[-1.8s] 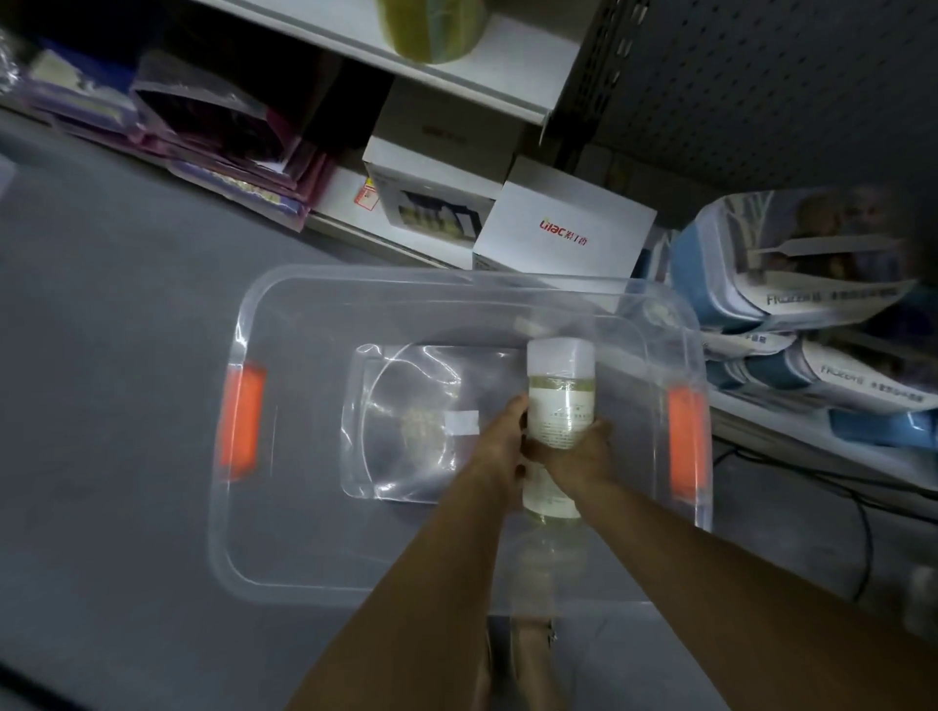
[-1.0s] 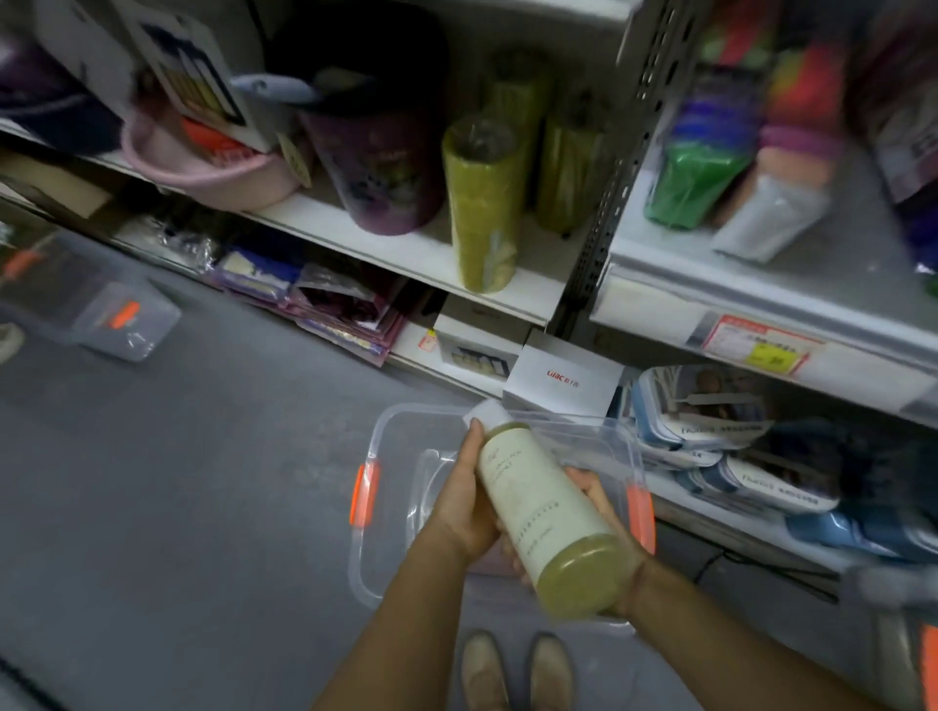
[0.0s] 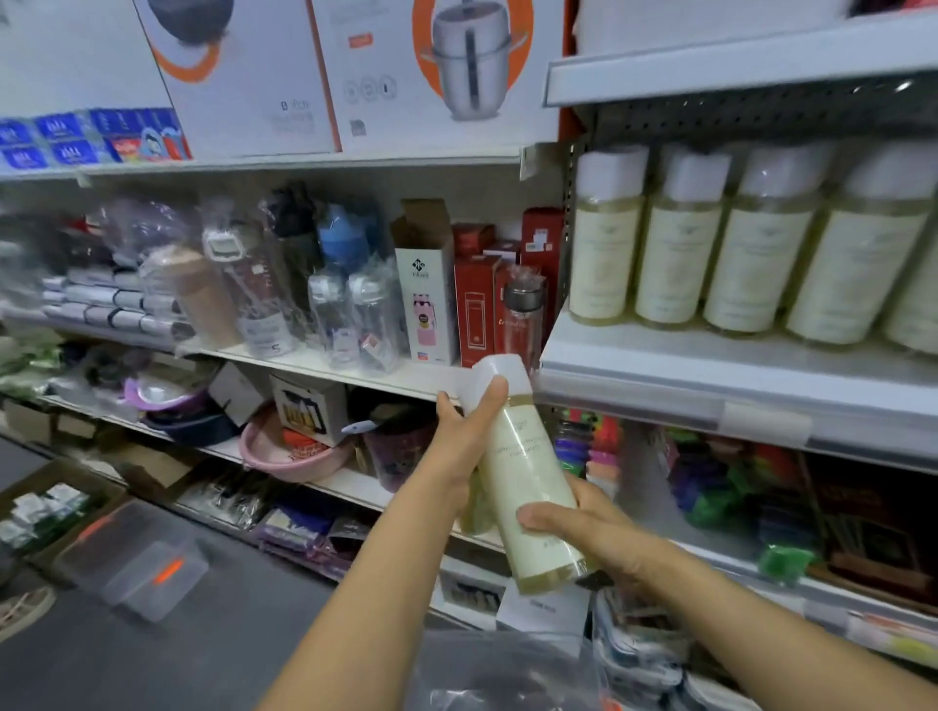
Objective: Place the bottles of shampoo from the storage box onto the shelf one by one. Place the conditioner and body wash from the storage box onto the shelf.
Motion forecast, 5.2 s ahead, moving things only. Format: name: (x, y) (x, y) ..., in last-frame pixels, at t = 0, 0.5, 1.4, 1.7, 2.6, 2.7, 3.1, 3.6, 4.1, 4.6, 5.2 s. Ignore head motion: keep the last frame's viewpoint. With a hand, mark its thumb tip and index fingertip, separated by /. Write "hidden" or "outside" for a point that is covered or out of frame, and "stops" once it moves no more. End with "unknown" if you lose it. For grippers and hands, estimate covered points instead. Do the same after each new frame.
pale yellow bottle with white cap: (523, 476) (587, 288) (597, 261) (597, 263) (597, 263) (597, 263) hidden hidden hidden hidden hidden
left hand: (508, 373)/(451, 382) (591, 310)/(577, 271) (588, 301)/(568, 256) (558, 326)/(536, 312) (932, 548)/(929, 539) outside outside outside outside outside outside
right hand: (516, 521)/(516, 483) (569, 341)/(588, 296) (568, 316)/(606, 268) (630, 315)/(670, 277) outside outside outside outside outside outside outside

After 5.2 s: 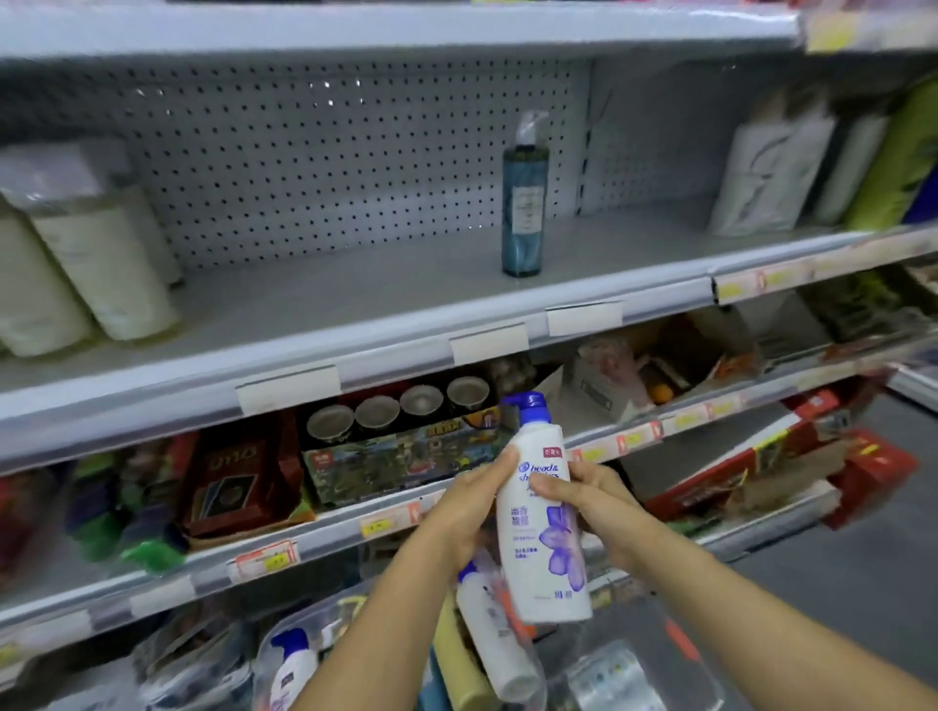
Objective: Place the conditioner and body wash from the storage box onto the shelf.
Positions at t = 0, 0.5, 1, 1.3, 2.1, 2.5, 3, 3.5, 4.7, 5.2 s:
white Head & Shoulders pump bottle: (539, 516) (615, 389) (576, 339) (577, 292) (624, 192) (608, 191) (583, 192) (590, 187) hidden hidden
left hand: (518, 450)/(535, 477) (611, 401)/(606, 409) (582, 355)/(574, 360) (579, 309)/(576, 310) (630, 220)/(627, 209) (620, 226)/(597, 207) (602, 237)/(573, 224) (603, 238)/(595, 224) (405, 561)/(414, 559) (478, 618)/(480, 620)
right hand: (530, 487)/(528, 483) (604, 356)/(600, 361) (581, 300)/(563, 317) (590, 338)/(571, 320) (626, 244)/(619, 219) (606, 241)/(600, 215) (583, 239)/(581, 224) (598, 235)/(607, 217) (455, 543)/(450, 546) (507, 608)/(503, 618)

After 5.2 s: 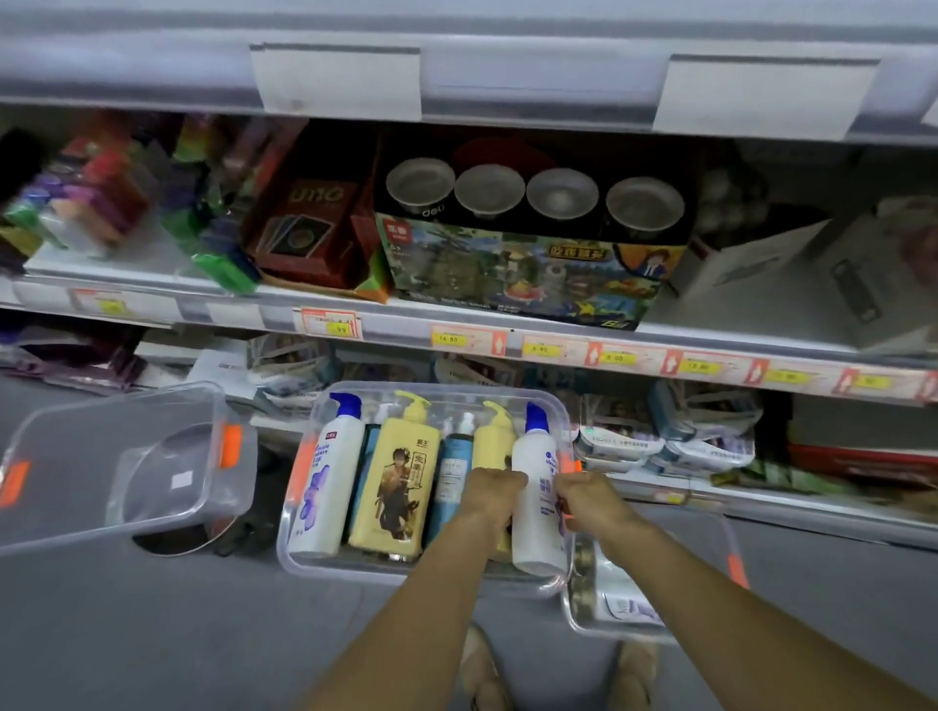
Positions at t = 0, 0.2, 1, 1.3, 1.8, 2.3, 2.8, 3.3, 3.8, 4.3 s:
white Head & Shoulders pump bottle: (536, 494) (537, 491) (555, 484) (565, 470) (714, 367) hidden hidden outside outside outside
left hand: (522, 484)/(523, 487) (550, 489)/(527, 487) (566, 471)/(530, 466) (556, 460)/(535, 430) (652, 390)/(593, 308) outside outside outside outside outside
right hand: (558, 490)/(549, 499) (561, 498)/(551, 507) (564, 460)/(555, 469) (557, 449)/(546, 444) (648, 377)/(634, 312) outside outside outside outside outside

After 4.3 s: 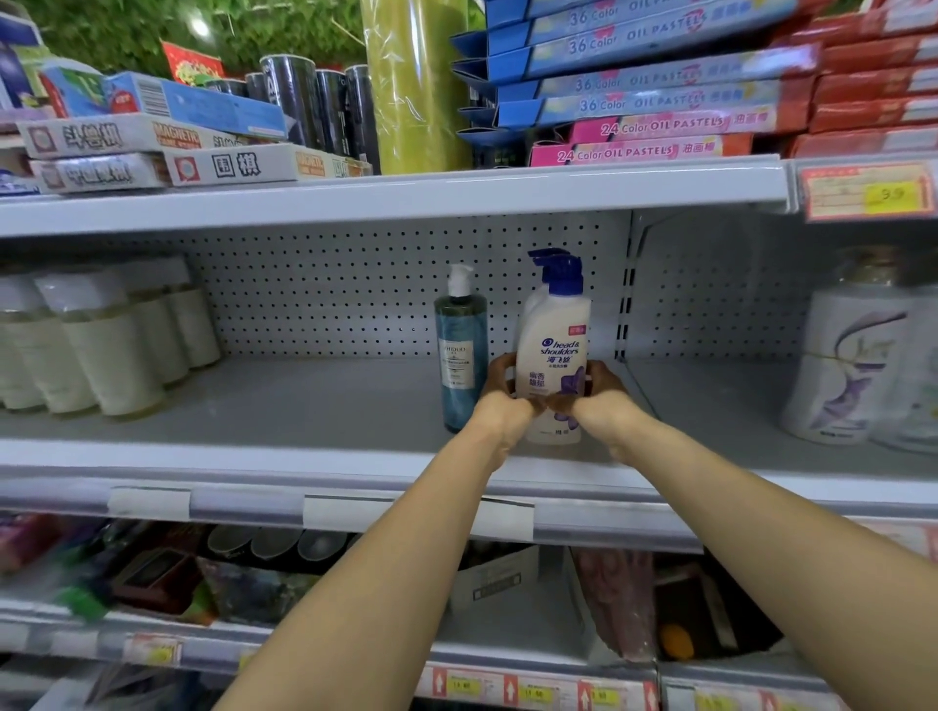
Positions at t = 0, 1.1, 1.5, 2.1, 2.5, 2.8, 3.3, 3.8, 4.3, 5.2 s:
white Head & Shoulders pump bottle: (554, 358) (543, 343) stops
white Head & Shoulders pump bottle: outside outside outside outside outside outside outside outside outside (394, 532)
left hand: (545, 405)/(522, 359) (190, 581)/(201, 564) outside outside outside outside outside outside outside (354, 542)/(362, 510)
right hand: (543, 404)/(563, 376) (288, 547)/(277, 537) outside outside outside outside outside outside outside (356, 539)/(384, 507)

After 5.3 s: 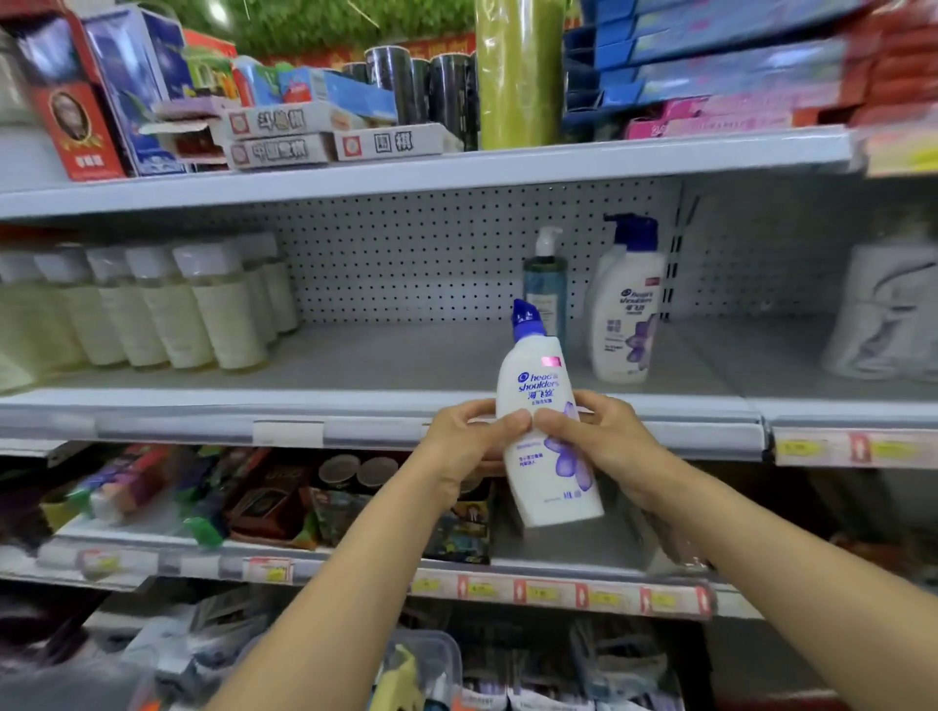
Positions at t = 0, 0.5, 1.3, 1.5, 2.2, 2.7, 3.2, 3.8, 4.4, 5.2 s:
white Head & Shoulders pump bottle: (545, 422) (621, 319) (641, 321) stops
yellow pump bottle with cartoon figure: outside outside outside outside outside outside outside outside (320, 695) (463, 590)
left hand: (527, 421)/(520, 409) (610, 338)/(596, 307) (644, 331)/(615, 304) (636, 333)/(613, 306) (538, 404)/(531, 390) (352, 561)/(352, 551) (289, 676)/(293, 670) (315, 697)/outside (307, 656)/(321, 684) (455, 527)/(471, 568)
right hand: (535, 414)/(541, 408) (610, 334)/(620, 309) (631, 331)/(644, 309) (632, 333)/(647, 316) (601, 368)/(597, 349) (426, 535)/(415, 526) (351, 655)/(353, 663) (342, 681)/outside (342, 639)/(333, 660) (475, 544)/(479, 556)

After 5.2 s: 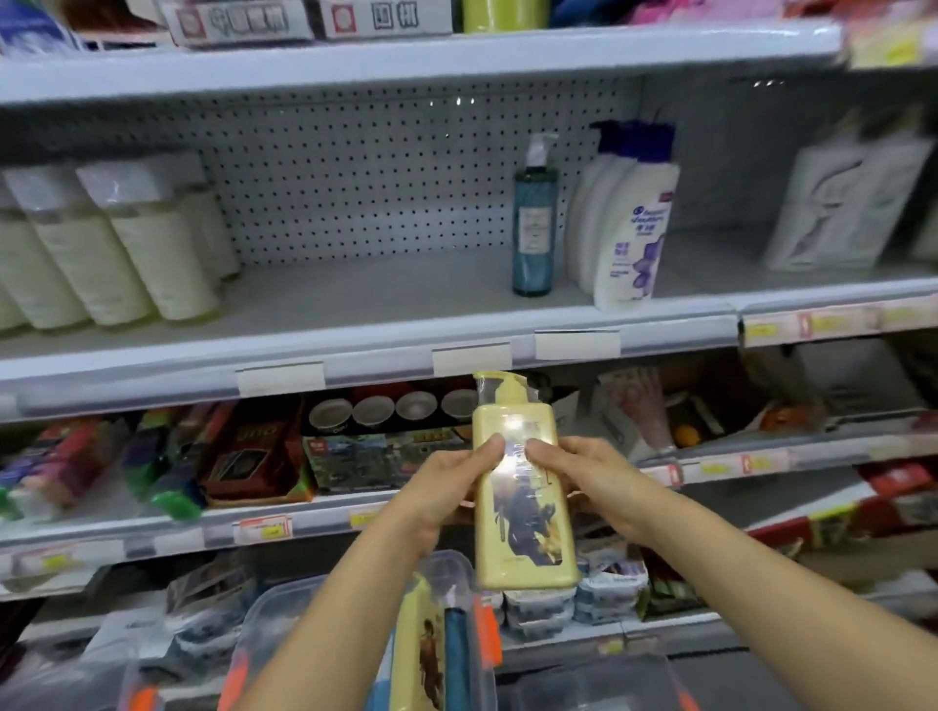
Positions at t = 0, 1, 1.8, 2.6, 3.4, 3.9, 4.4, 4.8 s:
yellow pump bottle with cartoon figure: (520, 490) (765, 242) (723, 224) (681, 215) (682, 231) (682, 231) hidden hidden
left hand: (502, 436)/(515, 472) (764, 233)/(728, 205) (727, 269)/(679, 237) (685, 281)/(653, 269) (676, 294)/(669, 282) (444, 443)/(448, 434) (390, 592)/(395, 588) (419, 615)/(398, 629)
right hand: (524, 448)/(521, 461) (774, 222)/(768, 214) (719, 266)/(717, 238) (676, 259)/(681, 236) (717, 262)/(706, 254) (509, 437)/(497, 433) (443, 575)/(434, 587) (441, 595)/(439, 634)

